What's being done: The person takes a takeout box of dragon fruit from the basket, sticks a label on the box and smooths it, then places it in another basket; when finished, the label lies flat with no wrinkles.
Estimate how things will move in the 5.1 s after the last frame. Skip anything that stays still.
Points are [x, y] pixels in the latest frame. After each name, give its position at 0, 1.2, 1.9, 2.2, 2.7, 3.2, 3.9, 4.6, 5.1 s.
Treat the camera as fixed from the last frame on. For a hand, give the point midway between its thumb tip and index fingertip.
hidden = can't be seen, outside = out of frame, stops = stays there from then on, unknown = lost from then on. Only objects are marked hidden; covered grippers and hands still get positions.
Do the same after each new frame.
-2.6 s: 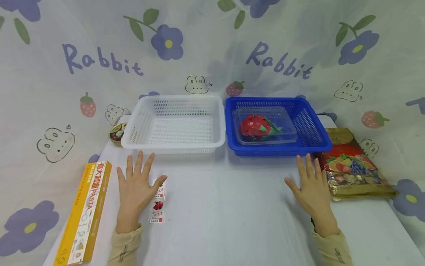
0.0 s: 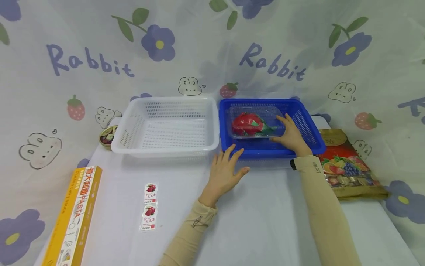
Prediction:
clear takeout box of dragon fruit: [256, 123] [259, 119] [253, 128] [246, 137] [223, 156] [213, 174] [213, 189] stops
left hand: [244, 159] [234, 138] [218, 130] [209, 138] [189, 162] [184, 189] [186, 202] [187, 203] [170, 188]
right hand: [271, 128] [277, 122] [275, 144] [267, 156] [245, 177] [251, 178] [245, 193] [240, 194] [238, 194]

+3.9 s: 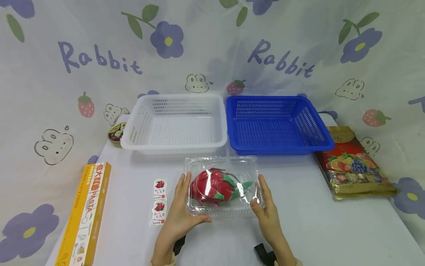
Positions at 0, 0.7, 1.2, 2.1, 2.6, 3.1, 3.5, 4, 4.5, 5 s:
white label backing strip with sticker: [159, 201] [159, 201] [159, 201] [159, 201] [160, 196] [162, 195] [163, 189] [176, 185] [215, 189] [227, 196]
dragon fruit label sticker: [158, 212] [158, 212] [158, 212] hidden hidden hidden [162, 200] [178, 200] [215, 206] [225, 213]
left hand: [196, 198] [197, 198] [180, 184] [149, 197] [149, 202] [153, 203] [152, 192] [169, 188] [208, 194] [220, 200]
right hand: [254, 190] [249, 191] [247, 190] [247, 191] [248, 191] [248, 191] [248, 190] [250, 189] [234, 202] [226, 206]

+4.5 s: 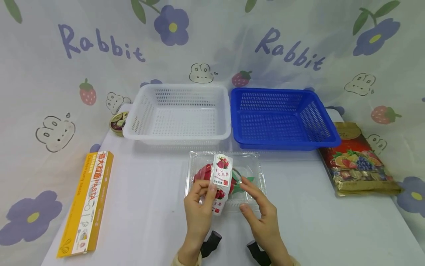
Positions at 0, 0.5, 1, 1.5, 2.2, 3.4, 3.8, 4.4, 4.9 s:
white label backing strip with sticker: [220, 184] [232, 191] [236, 192] [236, 191] [205, 180] [170, 193] stops
dragon fruit label sticker: [218, 200] [228, 207] [231, 207] [228, 206] [225, 204] [243, 176] [231, 178] [227, 175] [226, 175]
left hand: [211, 188] [223, 195] [227, 199] [224, 195] [195, 182] [153, 184] [177, 179] [248, 205] [240, 197]
right hand: [238, 197] [230, 201] [231, 201] [229, 206] [229, 208] [245, 166] [231, 164] [225, 156] [224, 158]

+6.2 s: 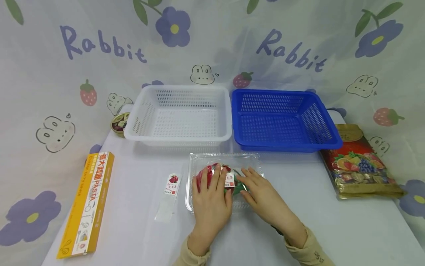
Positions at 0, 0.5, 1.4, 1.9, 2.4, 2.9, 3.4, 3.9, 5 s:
clear takeout box of dragon fruit: [226, 183] [226, 183] [226, 183] [224, 182] [222, 183] [213, 184] [197, 174] [189, 153] [174, 105]
dragon fruit label sticker: [228, 178] [228, 178] [228, 178] [226, 176] [223, 175] [215, 171] [197, 159] [187, 139] [173, 92]
left hand: [223, 181] [222, 176] [209, 172] [194, 178] [201, 195] [191, 199] [168, 191] [155, 171] [146, 111]
right hand: [235, 186] [232, 178] [230, 177] [247, 181] [247, 182] [237, 186] [227, 180] [224, 162] [211, 148]

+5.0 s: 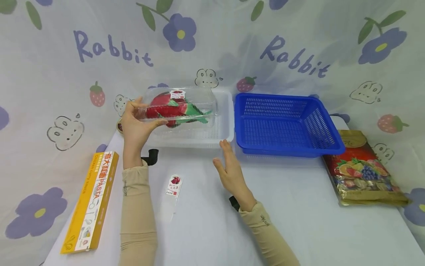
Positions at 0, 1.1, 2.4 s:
clear takeout box of dragon fruit: [178, 107] [191, 110] [195, 115]
dragon fruit label sticker: [177, 94] [192, 98] [194, 109]
left hand: [151, 112] [170, 104] [172, 117]

